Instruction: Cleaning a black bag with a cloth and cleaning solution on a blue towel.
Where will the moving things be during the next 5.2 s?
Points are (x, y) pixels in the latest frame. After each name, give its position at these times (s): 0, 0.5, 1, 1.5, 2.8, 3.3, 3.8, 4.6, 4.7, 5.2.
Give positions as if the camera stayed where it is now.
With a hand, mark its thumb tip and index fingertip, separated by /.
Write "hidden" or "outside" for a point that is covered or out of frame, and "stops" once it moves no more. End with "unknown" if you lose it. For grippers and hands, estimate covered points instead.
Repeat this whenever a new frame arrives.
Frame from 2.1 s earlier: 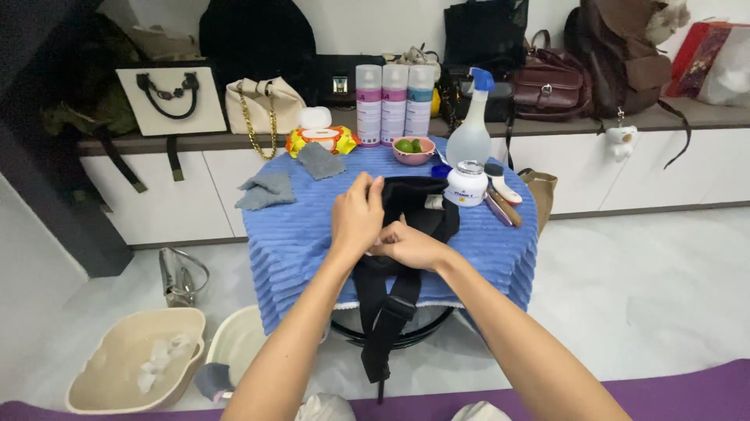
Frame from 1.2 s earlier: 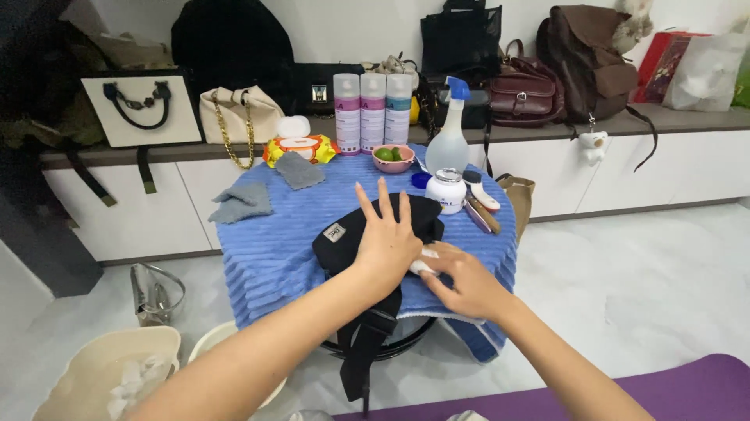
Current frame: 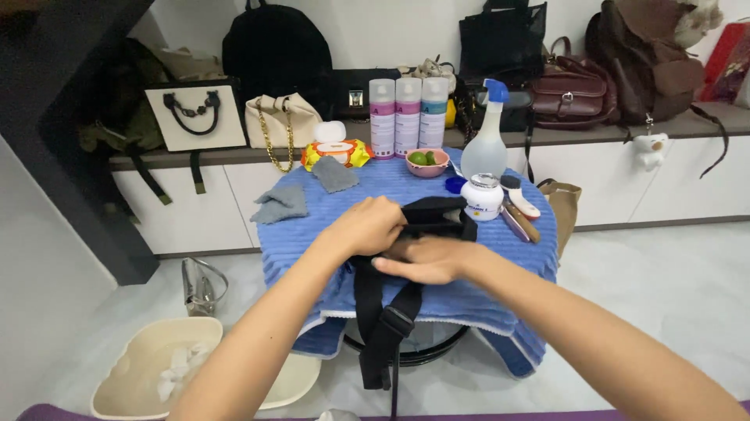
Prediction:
white wet wipe: hidden hidden (405, 253) (431, 241) (392, 245) (428, 214) (408, 231) (371, 262) (378, 264) (417, 226)
left hand: (397, 226)/(389, 237) (400, 224)/(398, 230) (398, 224)/(400, 223) (398, 226)/(399, 221) (397, 198)/(398, 215) (398, 201)/(400, 216) (411, 208)/(395, 241) (426, 203)/(398, 233) (420, 204)/(390, 224) (400, 215)/(412, 211)
right hand: (362, 258)/(379, 262) (397, 250)/(399, 259) (386, 276)/(410, 286) (438, 243)/(446, 235) (400, 251)/(405, 265) (427, 236)/(425, 224) (401, 227)/(420, 225) (383, 256)/(379, 276) (388, 262)/(385, 279) (416, 231)/(430, 239)

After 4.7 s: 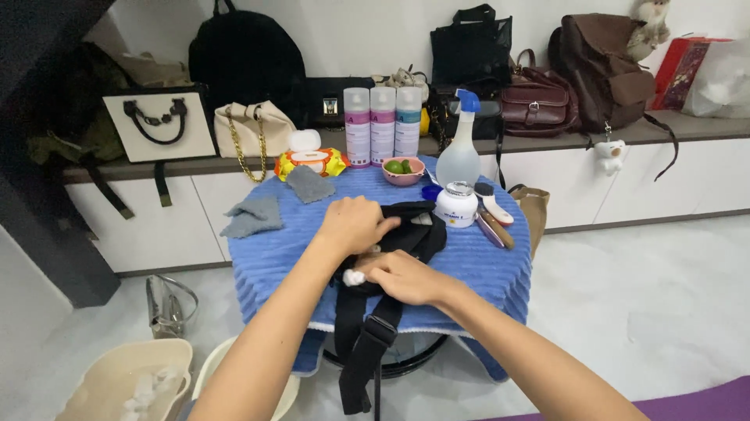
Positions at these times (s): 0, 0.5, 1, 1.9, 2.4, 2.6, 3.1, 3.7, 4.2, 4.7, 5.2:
black waist bag: (396, 243) (381, 245) (389, 235) (386, 239) (390, 236) (388, 236) (345, 170) (342, 208) (355, 226) stops
white wet wipe: (355, 275) (394, 234) (402, 234) (418, 236) (463, 230) (466, 237) (461, 239) (460, 238) (447, 251) (418, 235) (401, 258)
left hand: (396, 212)/(366, 234) (376, 224)/(388, 220) (375, 223)/(388, 221) (389, 238)/(411, 237) (420, 275)/(422, 245) (416, 271)/(418, 248) (304, 166)/(308, 166) (324, 191)/(328, 192) (324, 192)/(311, 171) (409, 225)/(419, 213) (381, 287)/(404, 263)
right hand: (366, 272)/(363, 290) (393, 239)/(407, 246) (386, 231)/(406, 223) (435, 223)/(442, 224) (477, 243)/(489, 239) (477, 243)/(482, 224) (474, 240)/(472, 226) (470, 236)/(467, 222) (452, 251)/(445, 216) (425, 215)/(419, 182) (415, 224)/(405, 212)

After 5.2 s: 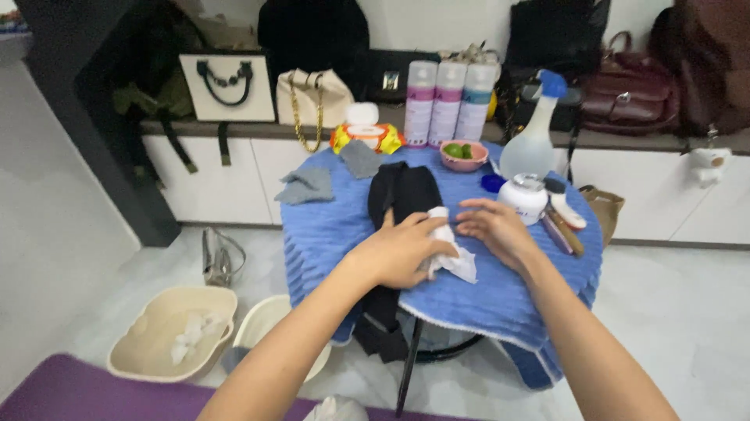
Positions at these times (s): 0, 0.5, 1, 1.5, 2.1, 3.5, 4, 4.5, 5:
black waist bag: (404, 206) (404, 206) (404, 206) (417, 220) (424, 204) (449, 111) (429, 216) (427, 223) (414, 220)
white wet wipe: (450, 250) (205, 232) (206, 326) stops
left hand: (426, 278)/(454, 256) (206, 232)/(199, 227) (191, 248)/(170, 231) (439, 206)/(397, 185) (404, 173)/(419, 145) (388, 106)/(415, 97) (376, 265)/(394, 254) (243, 259)/(244, 261) (254, 379)/(250, 363)
right hand: (469, 216)/(459, 202) (468, 225)/(456, 216) (466, 221)/(455, 217) (468, 222)/(460, 214) (471, 198)/(457, 200) (514, 182)/(485, 190) (495, 190)/(497, 202) (474, 224)/(459, 219) (466, 226)/(453, 220)

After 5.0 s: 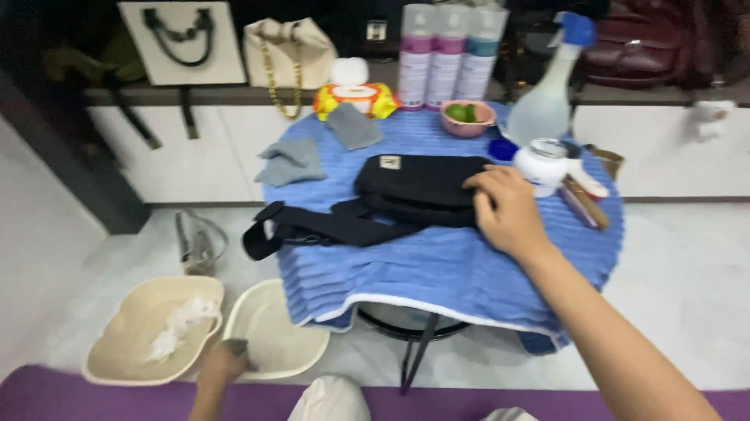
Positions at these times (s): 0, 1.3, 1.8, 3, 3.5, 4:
damp gray cloth: (237, 351) (272, 340) (256, 318) (410, 141) (508, 198) (539, 187)
left hand: (253, 361)/(247, 344) (265, 335)/(260, 341) (252, 301)/(257, 307) (387, 150)/(409, 119) (477, 216)/(492, 196) (497, 208)/(505, 184)
right hand: (482, 194)/(466, 188) (479, 201)/(463, 200) (479, 201)/(463, 200) (468, 190)/(497, 148) (484, 181)/(499, 169) (511, 156)/(501, 161)

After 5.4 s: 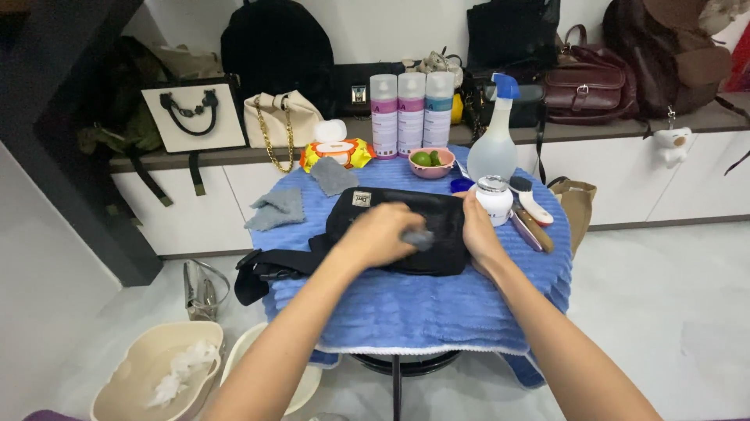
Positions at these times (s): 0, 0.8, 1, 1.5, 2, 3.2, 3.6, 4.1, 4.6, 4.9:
black waist bag: (398, 230) (401, 235) (400, 234) (398, 236) (397, 235) (381, 237) (385, 196) (414, 217) (416, 229) (419, 221)
damp gray cloth: (417, 239) (408, 224) (377, 202) (356, 202) (370, 242) (302, 221) (304, 180) (380, 251) (443, 204) (418, 225)
left hand: (410, 247)/(422, 231) (408, 236)/(413, 228) (369, 214)/(372, 201) (348, 217)/(349, 205) (367, 258)/(369, 245) (303, 217)/(325, 201) (338, 182)/(324, 150) (385, 266)/(394, 252) (450, 225)/(442, 188) (415, 227)/(430, 220)
right hand: (472, 187)/(447, 196) (467, 190)/(447, 202) (465, 193)/(446, 203) (463, 190)/(442, 207) (462, 192)/(444, 201) (423, 226)/(453, 208) (453, 190)/(466, 196) (434, 200)/(424, 196) (449, 201)/(435, 200) (451, 191)/(429, 193)

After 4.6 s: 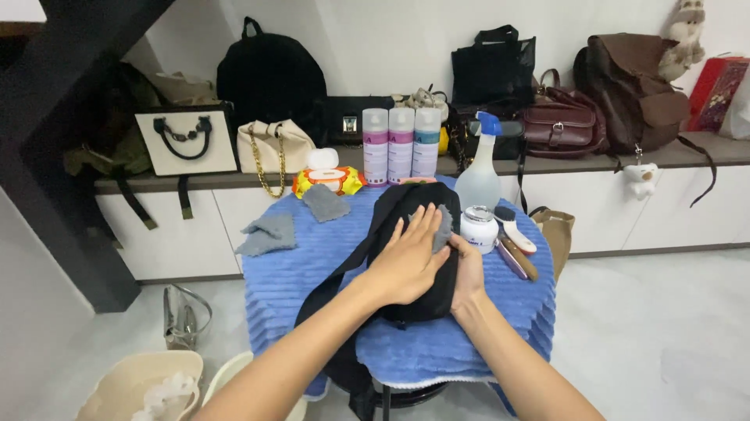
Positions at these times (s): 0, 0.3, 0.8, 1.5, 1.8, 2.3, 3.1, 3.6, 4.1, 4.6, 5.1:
black waist bag: (412, 253) (417, 246) (430, 250) (432, 255) (426, 248) (431, 249) (439, 240) (400, 242) (405, 244) (406, 247) (431, 225)
damp gray cloth: (441, 229) (417, 249) (419, 245) (408, 215) (382, 273) (408, 206) (391, 236) (316, 128) (365, 118) (363, 148) (342, 147)
left hand: (448, 250)/(440, 214) (414, 252)/(428, 245) (421, 278)/(449, 252) (419, 232)/(420, 204) (378, 289)/(379, 302) (416, 215)/(420, 194) (383, 248)/(376, 245) (345, 128)/(338, 151) (391, 143)/(385, 154) (386, 165)/(382, 185) (312, 149)/(343, 125)
right hand: (445, 226)/(431, 225) (447, 217)/(426, 218) (462, 215)/(436, 220) (462, 215)/(437, 216) (464, 214)/(436, 218) (464, 219)/(435, 217) (476, 218)/(451, 216) (433, 203)/(474, 184) (402, 149)/(391, 157) (402, 110)/(426, 129) (456, 113)/(468, 132)

